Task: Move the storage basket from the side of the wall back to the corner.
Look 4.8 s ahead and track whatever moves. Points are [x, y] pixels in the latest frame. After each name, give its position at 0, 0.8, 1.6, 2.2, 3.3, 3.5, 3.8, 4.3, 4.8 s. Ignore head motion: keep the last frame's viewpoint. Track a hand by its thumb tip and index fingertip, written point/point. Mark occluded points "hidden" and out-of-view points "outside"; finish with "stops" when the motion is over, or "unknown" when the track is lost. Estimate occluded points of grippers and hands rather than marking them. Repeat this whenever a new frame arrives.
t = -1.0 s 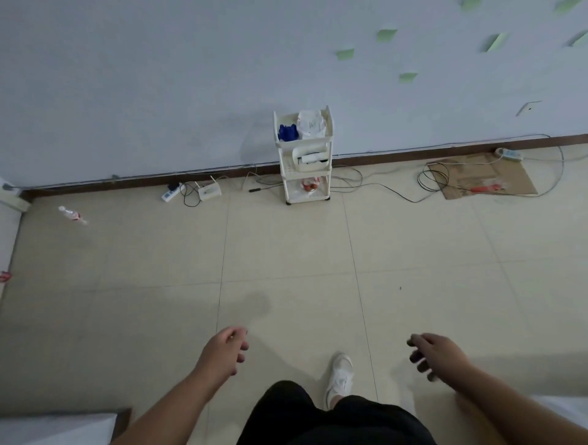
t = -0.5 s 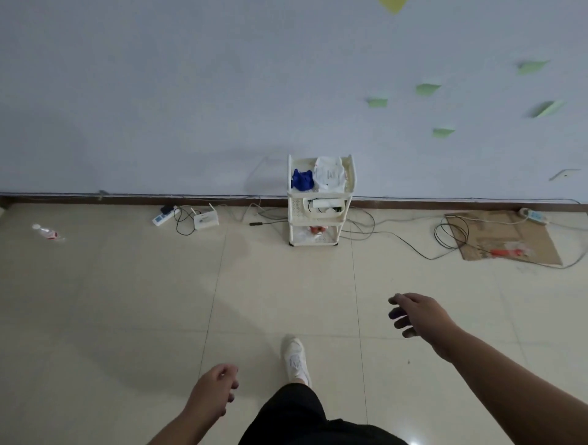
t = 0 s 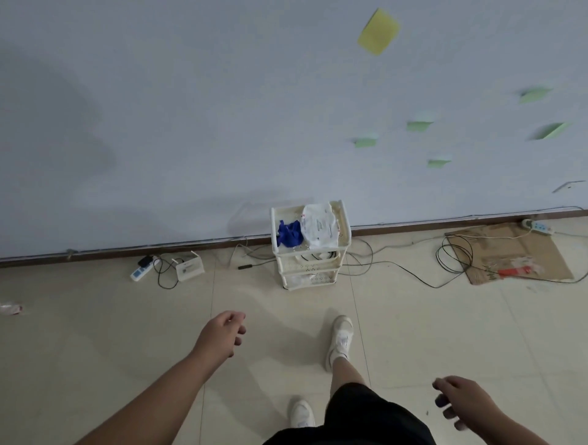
white tiered plastic storage basket: [310, 239] [310, 239] [309, 238] [290, 263] outside outside outside outside hidden
left hand: [240, 317]/[246, 322] [264, 236]/[267, 240] [261, 227]/[266, 225] [254, 293]/[258, 286] outside outside outside unknown
right hand: [440, 391]/[438, 403] [359, 211]/[357, 218] [342, 206]/[337, 209] [313, 205]/[314, 212] outside outside outside unknown

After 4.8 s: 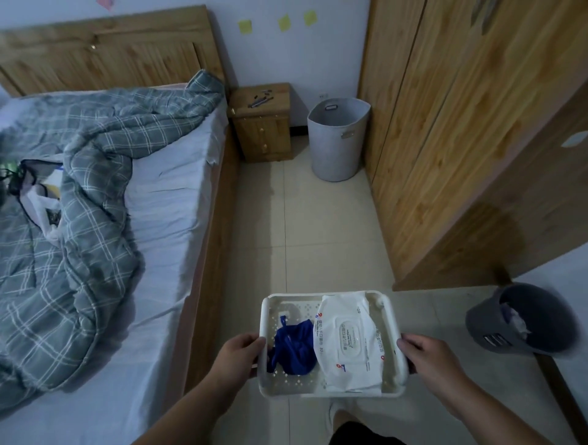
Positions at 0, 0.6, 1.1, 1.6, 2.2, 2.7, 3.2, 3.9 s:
white tiered plastic storage basket: [332, 344] [317, 204] [311, 141] [317, 103] [333, 87] [353, 106] [361, 123] [364, 120]
left hand: [261, 341]/[270, 345] [266, 206]/[272, 209] [269, 137]/[274, 140] [281, 98]/[285, 101] [312, 80]/[315, 81] [338, 96]/[341, 94] [351, 109]/[353, 113] [356, 101]/[359, 106]
right hand: [400, 345]/[390, 353] [365, 203]/[360, 208] [351, 147]/[347, 150] [352, 110]/[349, 110] [355, 98]/[350, 101] [358, 126]/[358, 124] [363, 142]/[363, 142] [367, 134]/[371, 138]

